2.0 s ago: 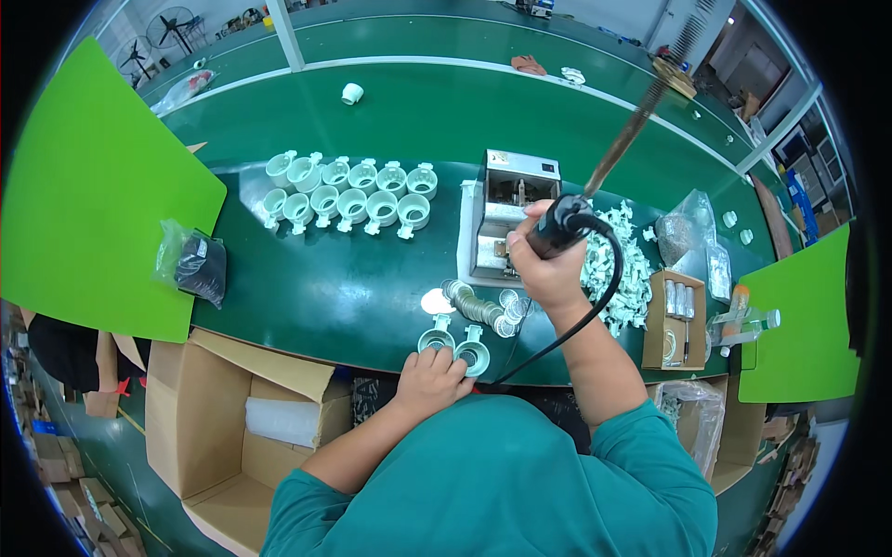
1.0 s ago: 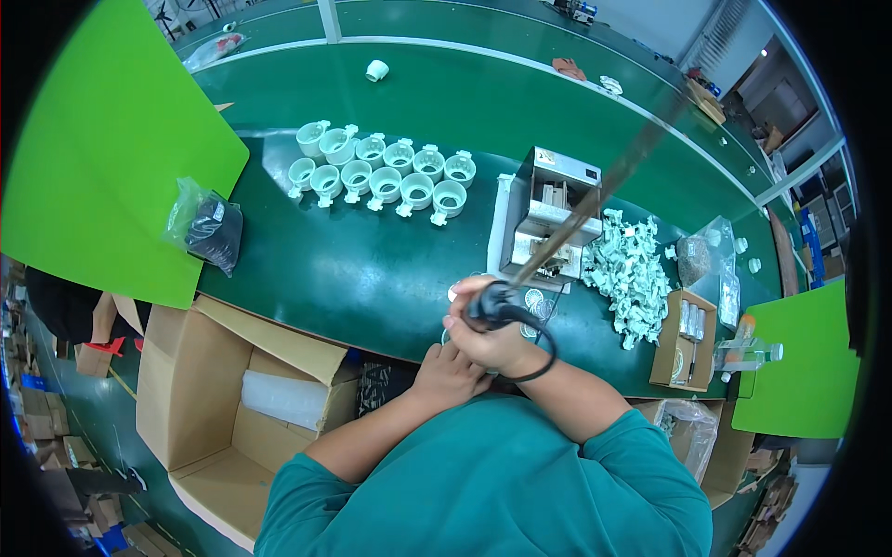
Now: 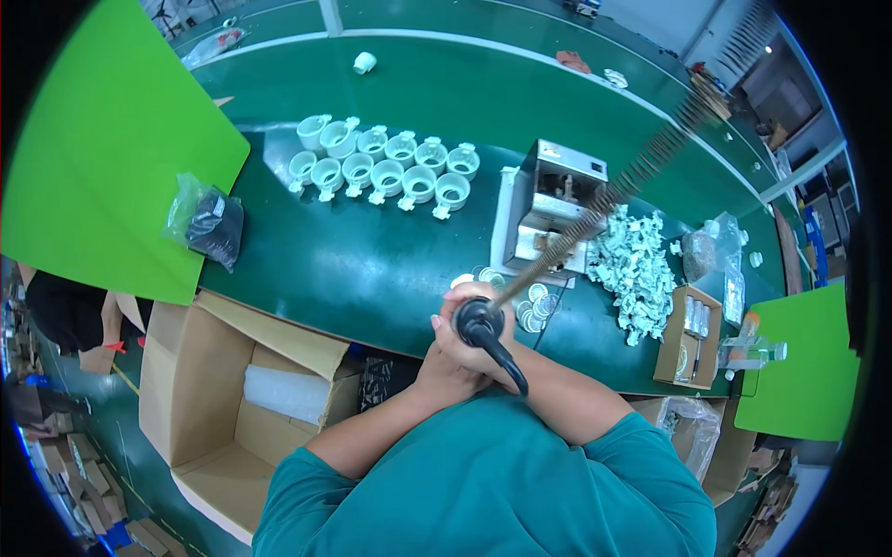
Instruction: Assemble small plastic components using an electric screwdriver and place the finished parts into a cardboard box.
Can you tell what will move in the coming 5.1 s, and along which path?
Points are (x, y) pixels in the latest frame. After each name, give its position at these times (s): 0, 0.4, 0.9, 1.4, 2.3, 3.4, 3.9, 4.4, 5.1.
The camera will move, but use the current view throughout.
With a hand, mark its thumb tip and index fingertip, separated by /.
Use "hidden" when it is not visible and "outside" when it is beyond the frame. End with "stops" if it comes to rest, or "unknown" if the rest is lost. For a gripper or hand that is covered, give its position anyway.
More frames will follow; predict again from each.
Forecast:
black electric screwdriver: (478, 322) (627, 249) (566, 303) (502, 320) (489, 328) (552, 334) (558, 338) (579, 338) (533, 324)
left hand: (492, 371)/(496, 340) (486, 372)/(474, 365) (486, 371)/(476, 362) (486, 372)/(482, 353) (484, 374)/(476, 358) (489, 371)/(479, 360) (490, 373)/(479, 363) (491, 376)/(480, 365) (492, 370)/(482, 355)
right hand: (433, 326)/(447, 296) (571, 242)/(601, 218) (504, 317)/(531, 251) (462, 331)/(471, 293) (456, 331)/(473, 298) (499, 337)/(529, 277) (500, 340)/(523, 292) (511, 339)/(540, 296) (480, 331)/(499, 303)

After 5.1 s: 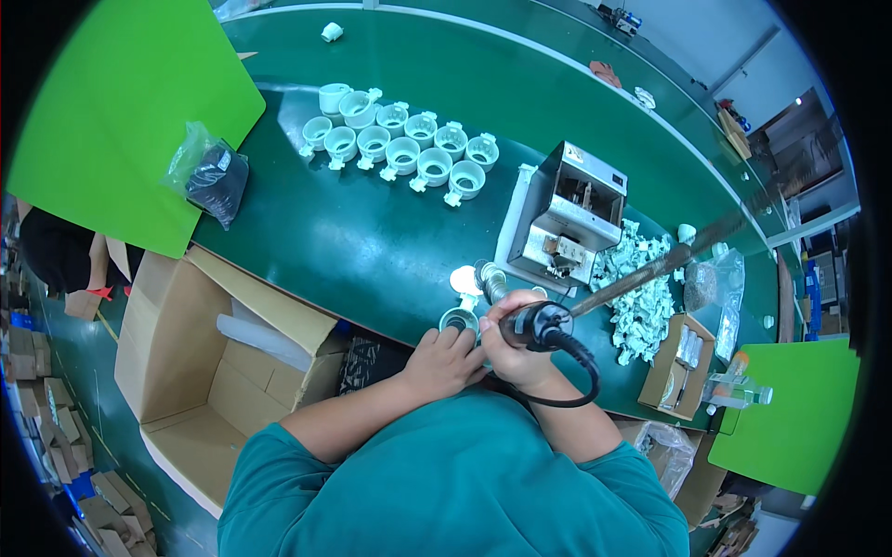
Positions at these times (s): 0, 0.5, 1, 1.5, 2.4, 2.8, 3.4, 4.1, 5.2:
black electric screwdriver: (537, 326) (653, 299) (617, 318) (557, 344) (641, 316) (636, 336) (626, 331) (618, 336) (591, 196)
mint green plastic cup: (459, 326) (457, 322) (458, 321) (457, 321) (348, 259) (350, 257) (354, 254) (341, 241) hidden
mint green plastic cup: (491, 346) (490, 344) (492, 343) (489, 343) (386, 267) (379, 247) (384, 247) (385, 246) (421, 126)
left hand: (483, 366)/(476, 348) (480, 366)/(471, 357) (482, 364)/(472, 354) (483, 365)/(473, 354) (394, 297)/(375, 286) (361, 254)/(355, 240) (351, 251)/(370, 247) (391, 261)/(373, 246) (422, 148)/(405, 137)
right hand: (481, 324)/(505, 298) (582, 277)/(625, 251) (552, 308)/(585, 259) (500, 333)/(527, 310) (597, 313)/(628, 284) (595, 327)/(621, 314) (582, 328)/(609, 309) (575, 332)/(599, 320) (538, 354)/(563, 331)

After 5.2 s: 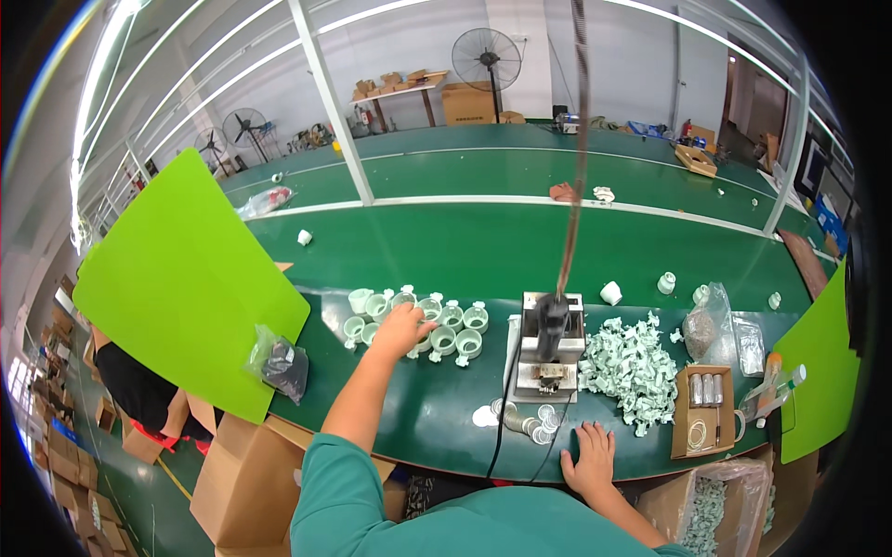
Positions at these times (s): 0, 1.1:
left hand: (433, 327)/(419, 321) (395, 306)/(390, 280)

